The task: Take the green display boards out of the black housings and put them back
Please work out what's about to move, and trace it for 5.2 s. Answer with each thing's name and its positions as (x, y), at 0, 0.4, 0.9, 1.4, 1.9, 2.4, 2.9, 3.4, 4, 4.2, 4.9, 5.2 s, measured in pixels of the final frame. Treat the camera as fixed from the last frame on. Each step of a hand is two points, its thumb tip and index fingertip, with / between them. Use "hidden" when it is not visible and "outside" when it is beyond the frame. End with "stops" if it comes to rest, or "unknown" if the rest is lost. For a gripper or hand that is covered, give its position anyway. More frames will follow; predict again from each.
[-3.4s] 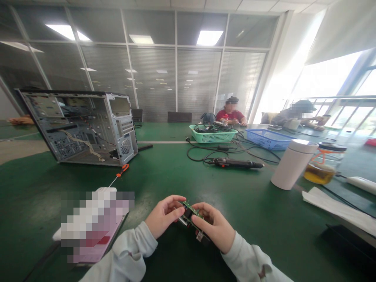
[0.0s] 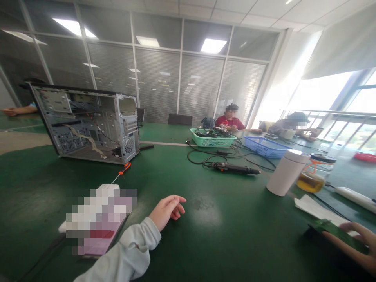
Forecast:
green display circuit board: hidden hidden hidden (272, 219) (196, 211) (196, 210) hidden hidden hidden (198, 206) stops
black plastic housing: (335, 247) (335, 247) (297, 233) (272, 223) (197, 215) (197, 213) (200, 212) (198, 219) (196, 212) (199, 211) stops
left hand: (182, 197)/(185, 202) (182, 198)/(185, 202) (182, 197)/(185, 203) (182, 197)/(185, 202) (185, 202)/(187, 201) (186, 204)/(188, 203) (191, 213)/(190, 204) (183, 199)/(185, 219) (189, 206)/(188, 197) (191, 220)/(187, 202) (192, 213)/(187, 206) (193, 214)/(186, 208)

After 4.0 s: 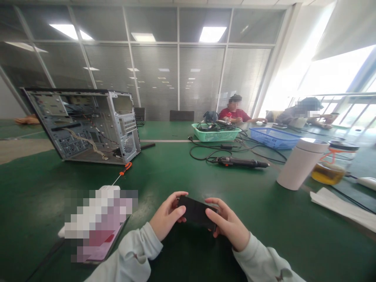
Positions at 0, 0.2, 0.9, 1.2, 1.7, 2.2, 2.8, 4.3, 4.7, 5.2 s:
black plastic housing: (197, 212) (201, 211) (202, 212) (202, 212) (204, 214) (203, 214) (203, 215) (203, 220) stops
left hand: (189, 207)/(189, 196) (192, 222)/(187, 202) (192, 215)/(187, 206) (193, 216)/(187, 208) (192, 214)/(185, 211) (191, 211)/(188, 209) (192, 211)/(187, 210) (190, 207)/(186, 208) stops

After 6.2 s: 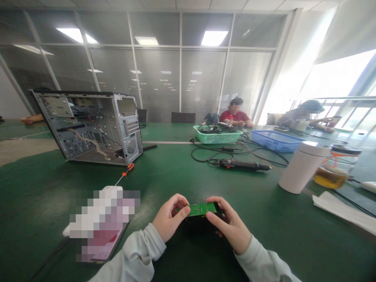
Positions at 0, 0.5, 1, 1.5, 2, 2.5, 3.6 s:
green display circuit board: (200, 210) (201, 210) (201, 210) (199, 218) (183, 200) (174, 198) (173, 197)
black plastic housing: (204, 222) (205, 222) (205, 223) (203, 234) (201, 228) (206, 211) (207, 208)
left hand: (191, 207)/(188, 208) (191, 207)/(188, 208) (191, 208)/(189, 208) (195, 217)/(197, 221) (175, 195)/(178, 194) (170, 192)/(180, 194) (168, 193)/(179, 192)
right hand: (207, 212)/(207, 203) (205, 214)/(207, 206) (206, 213)/(208, 208) (203, 218)/(202, 212) (203, 217)/(202, 211) (213, 203)/(204, 211) (210, 218)/(214, 205)

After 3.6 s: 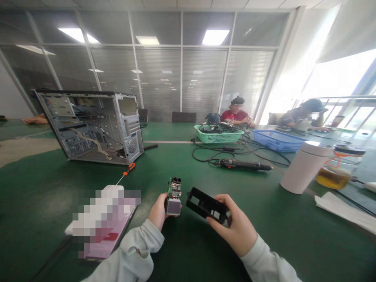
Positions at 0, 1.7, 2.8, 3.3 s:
green display circuit board: (174, 197) (181, 204) (193, 211) (200, 229)
black plastic housing: (208, 208) (356, 244) stops
left hand: (169, 192)/(180, 192) (177, 196)/(185, 202) (181, 193)/(189, 210) (190, 206)/(200, 211)
right hand: (211, 218)/(215, 205) (269, 230)/(263, 206) (210, 200)/(199, 213) (202, 215)/(197, 226)

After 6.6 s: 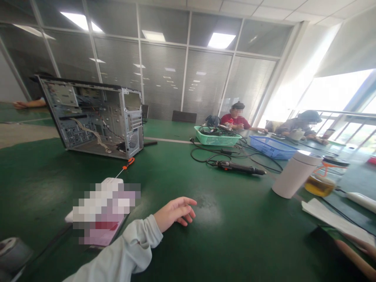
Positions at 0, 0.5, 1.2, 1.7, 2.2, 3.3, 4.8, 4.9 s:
green display circuit board: hidden (283, 232) (198, 208) (199, 201) hidden (205, 210) (170, 189) (170, 189)
black plastic housing: hidden (283, 236) (200, 205) (205, 202) (206, 214) (213, 208) (216, 199) (216, 199)
left hand: (193, 207)/(196, 206) (194, 208)/(196, 205) (186, 201)/(190, 195) (187, 196)/(191, 194) (185, 196)/(183, 217) (196, 208)/(194, 205) (165, 180)/(174, 186) (166, 180)/(174, 187)

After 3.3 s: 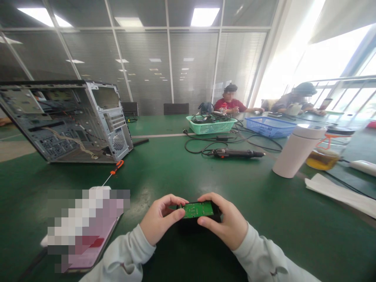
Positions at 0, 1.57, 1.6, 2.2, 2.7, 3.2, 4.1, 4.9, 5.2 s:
green display circuit board: (197, 210) (159, 192) (159, 192) (161, 192) (163, 192) (172, 196) (189, 217) (192, 218) (193, 214)
black plastic housing: (199, 215) (203, 201) (203, 201) (197, 209) (262, 219) (336, 231) stops
left hand: (186, 210)/(185, 206) (153, 182)/(163, 187) (153, 182)/(162, 188) (153, 182)/(161, 189) (156, 183)/(161, 187) (164, 193)/(169, 186) (177, 194)/(186, 201) (180, 200)/(185, 199) (181, 200)/(185, 200)
right hand: (198, 217)/(200, 204) (208, 190)/(195, 225) (207, 190)/(194, 225) (208, 216)/(202, 201) unknown

